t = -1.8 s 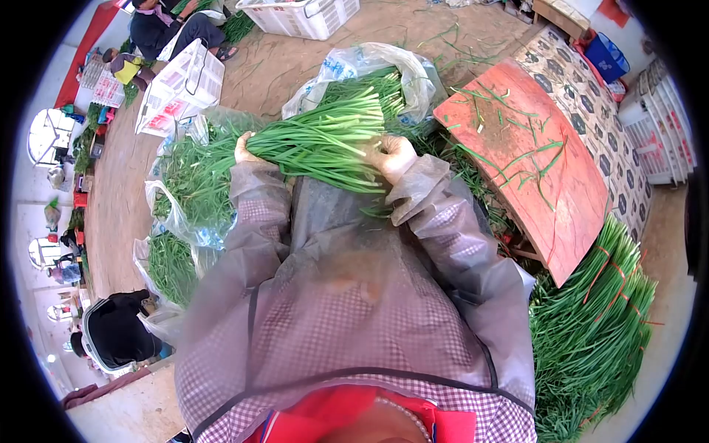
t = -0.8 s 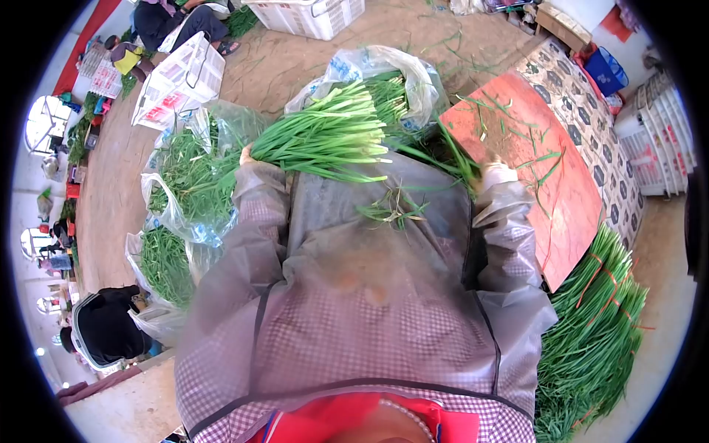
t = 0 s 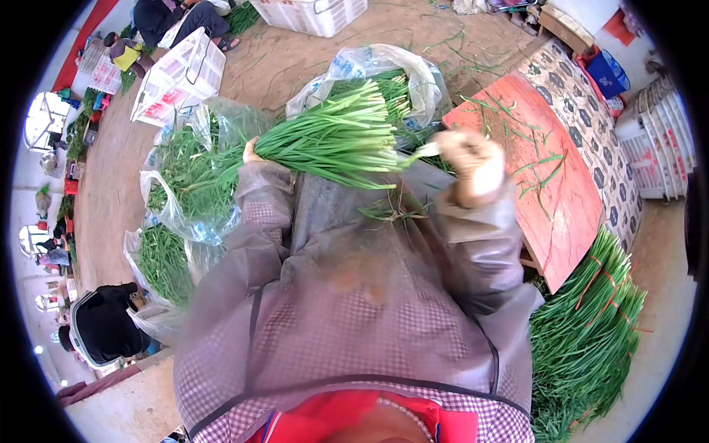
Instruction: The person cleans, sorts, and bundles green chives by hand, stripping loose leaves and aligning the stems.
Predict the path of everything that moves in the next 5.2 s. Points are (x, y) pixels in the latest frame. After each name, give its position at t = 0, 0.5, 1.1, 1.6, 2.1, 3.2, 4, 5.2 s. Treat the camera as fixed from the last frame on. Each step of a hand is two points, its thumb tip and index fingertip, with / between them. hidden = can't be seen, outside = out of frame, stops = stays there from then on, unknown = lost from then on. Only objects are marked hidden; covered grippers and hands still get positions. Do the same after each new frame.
bunch of green chives: (327, 136) (325, 136) (322, 132) (297, 133) (284, 140) (300, 143) (307, 141) (291, 133)
left hand: (254, 140)/(266, 130) (255, 143)/(268, 132) (255, 145)/(268, 134) (216, 134)/(221, 128) (191, 130)/(197, 130) (218, 121)/(221, 115) (223, 124)/(227, 118) (198, 127)/(203, 117)
right hand: (440, 140)/(437, 145) (412, 165)/(414, 145) (507, 169)/(509, 168) (444, 133)/(440, 147) (413, 164)/(408, 168) (375, 159)/(370, 140) (372, 162)/(384, 131) (483, 149)/(477, 137)

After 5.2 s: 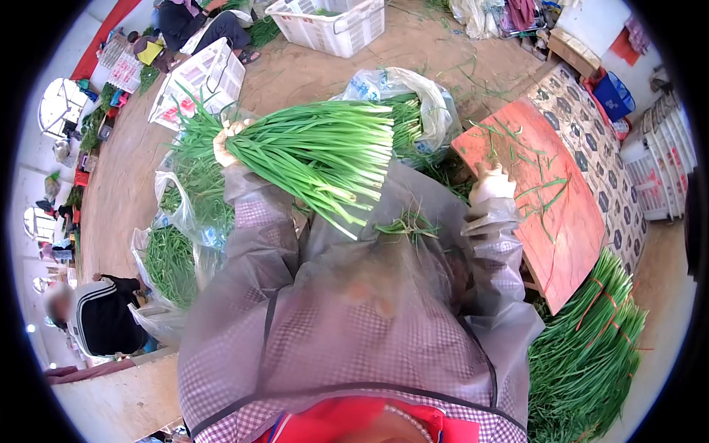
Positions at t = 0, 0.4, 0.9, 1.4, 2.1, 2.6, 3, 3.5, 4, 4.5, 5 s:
bunch of green chives: (308, 150) (321, 151) (303, 128) (317, 89) (333, 99) (304, 86) (331, 83) (381, 143) (369, 236) (373, 235) (388, 245)
left hand: (221, 135)/(226, 126) (240, 126)/(243, 118) (225, 112)/(228, 114) (228, 76)/(234, 77) (241, 74)/(249, 74) (215, 78)/(221, 77) (240, 68)/(248, 66) (302, 113)/(307, 114) (295, 243)/(307, 229) (271, 244)/(277, 236) (383, 234)/(408, 225)
right hand: (488, 173)/(483, 162) (368, 191)/(369, 181) (452, 179)/(455, 179) (383, 192)/(382, 189) (435, 160)/(428, 165) (494, 197)/(495, 204) (383, 193)/(380, 172) (455, 145)/(428, 128) (448, 181)/(423, 173) (453, 181)/(427, 177) (453, 186)/(410, 183)

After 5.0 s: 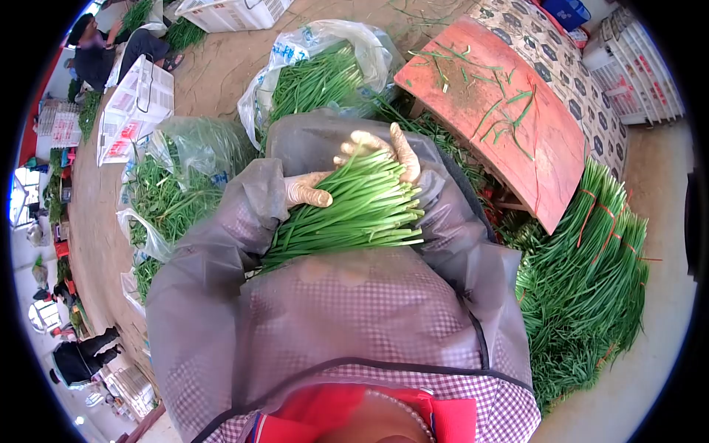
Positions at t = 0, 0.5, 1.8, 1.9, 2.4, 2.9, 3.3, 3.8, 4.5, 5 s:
bunch of green chives: (346, 210) (333, 223) (308, 226) (308, 225) (315, 223) (322, 222) (325, 223) (329, 224) (317, 228) (306, 219)
left hand: (332, 204)/(363, 180) (305, 199)/(334, 198) (322, 190)/(333, 199) (322, 193)/(336, 201) (306, 218)/(308, 205) (308, 217)/(306, 211) (314, 219)/(311, 207) (326, 207)/(319, 203) (316, 184)/(320, 199) (259, 129)/(265, 144)
right hand: (402, 125)/(352, 136) (451, 223)/(416, 154) (334, 192)/(320, 150) (337, 193)/(325, 168) (336, 177)/(334, 160) (337, 177)/(333, 159) (338, 177)/(334, 158) (337, 181)/(335, 163) (343, 186)/(342, 164) (345, 178)/(341, 161)

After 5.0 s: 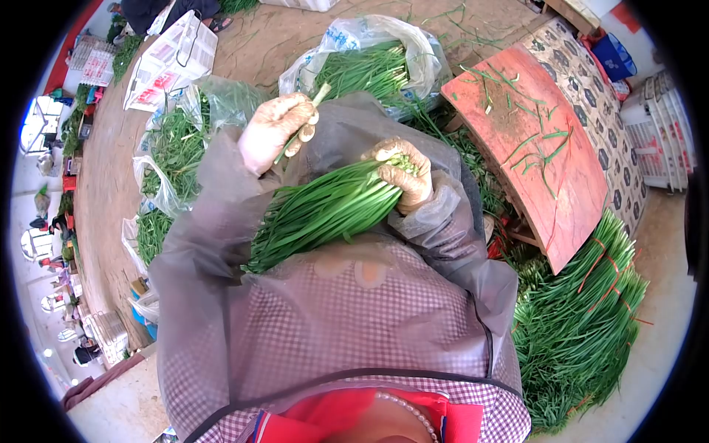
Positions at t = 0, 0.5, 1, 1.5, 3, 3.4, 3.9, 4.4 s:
bunch of green chives: (332, 205) (344, 207) (350, 209) (347, 211) (423, 93) (434, 81) (464, 85) (505, 95)
left hand: (308, 104)/(310, 120) (356, 170)/(354, 160) (368, 159)/(364, 169) (363, 159)/(364, 170) (406, 144)/(408, 128) (315, 155)/(321, 152) (347, 244)/(331, 231) (284, 165)/(291, 182)
right hand: (380, 173)/(381, 155) (378, 167)/(379, 150) (380, 167)/(379, 150) (373, 172)/(374, 154) (530, 20)/(531, 13) (617, 47)/(609, 37) unknown

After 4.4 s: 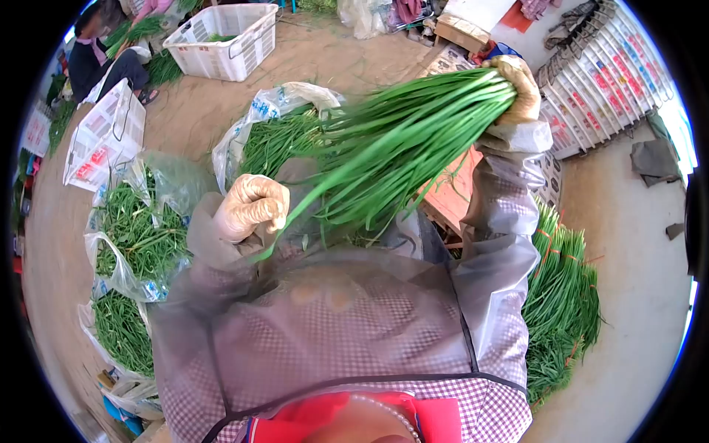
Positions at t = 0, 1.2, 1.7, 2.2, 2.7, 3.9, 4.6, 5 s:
bunch of green chives: (408, 135) (421, 109) (426, 107) (425, 107) (421, 110) (406, 100) (363, 128) (355, 150)
left hand: (276, 208)/(277, 223) (293, 169)/(299, 179) (390, 182)/(392, 181) (383, 156)/(391, 154) (382, 146)/(395, 152) (327, 139)/(372, 160) (320, 199)/(355, 198) (327, 224)/(359, 214)
right hand: (507, 66)/(503, 60) (539, 74)/(532, 70) (531, 72)/(531, 69) (528, 72)/(530, 70) (527, 74)/(526, 72) (344, 149)/(341, 162) (318, 240)/(308, 235) (390, 157)/(387, 123)

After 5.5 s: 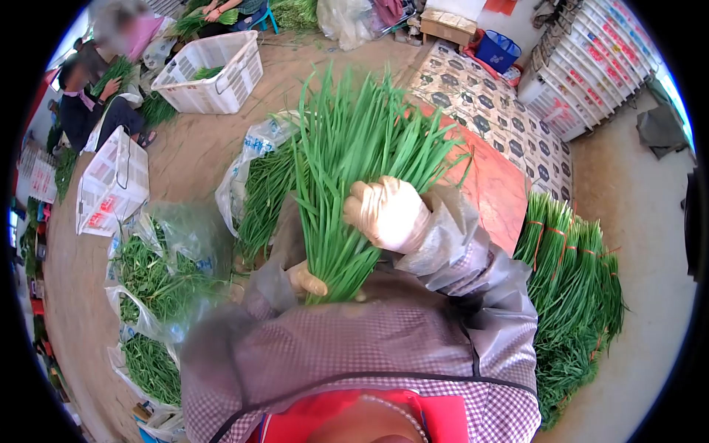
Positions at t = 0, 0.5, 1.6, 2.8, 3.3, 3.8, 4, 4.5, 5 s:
bunch of green chives: (352, 177) (346, 187) (351, 203) (363, 219) (360, 201) (364, 211) (364, 214) (361, 207) (358, 221)
left hand: (326, 291)/(361, 273) (319, 290)/(348, 257) (328, 307)/(340, 266) (331, 272)/(349, 265) (332, 274)/(348, 269) (340, 271)/(360, 271) (334, 263)/(357, 263) (333, 292)/(345, 268) (332, 272)/(347, 263)
right hand: (356, 217)/(362, 214) (459, 207)/(462, 193) (344, 280)/(326, 257) (415, 100)/(408, 118) (349, 215)/(356, 210) (429, 96)/(426, 81) (391, 132)/(365, 103) (419, 51)/(414, 28) (360, 143)/(349, 142)

